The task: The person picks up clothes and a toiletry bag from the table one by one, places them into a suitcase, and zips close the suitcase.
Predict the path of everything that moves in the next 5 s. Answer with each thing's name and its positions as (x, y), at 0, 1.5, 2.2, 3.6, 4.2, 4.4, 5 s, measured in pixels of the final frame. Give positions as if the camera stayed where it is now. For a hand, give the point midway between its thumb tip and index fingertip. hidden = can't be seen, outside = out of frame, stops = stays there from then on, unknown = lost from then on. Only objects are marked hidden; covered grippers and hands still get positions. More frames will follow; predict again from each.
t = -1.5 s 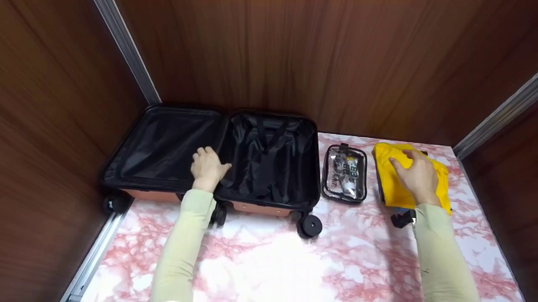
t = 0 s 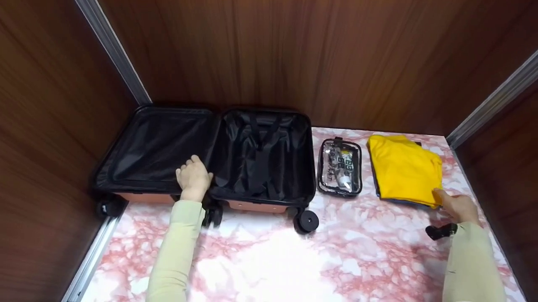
yellow folded shirt: (405, 169) (405, 168) (405, 167) (402, 156) (401, 148) (399, 145) (396, 138)

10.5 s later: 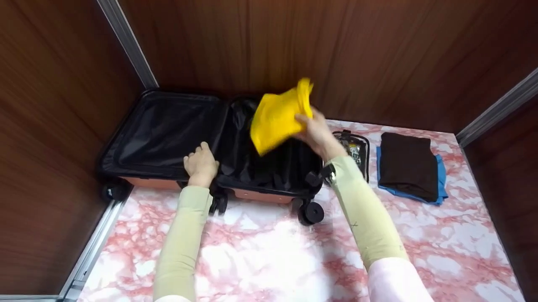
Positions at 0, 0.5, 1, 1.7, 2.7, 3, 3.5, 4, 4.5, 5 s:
yellow folded shirt: hidden (281, 140) (281, 150) stops

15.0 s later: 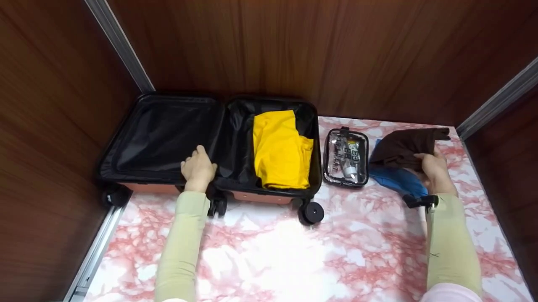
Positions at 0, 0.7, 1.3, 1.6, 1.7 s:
dark brown folded shirt: (406, 148) (406, 142) (396, 137) (391, 134) (390, 134)
right hand: (421, 144) (421, 136) (412, 129) (408, 127) (407, 126)

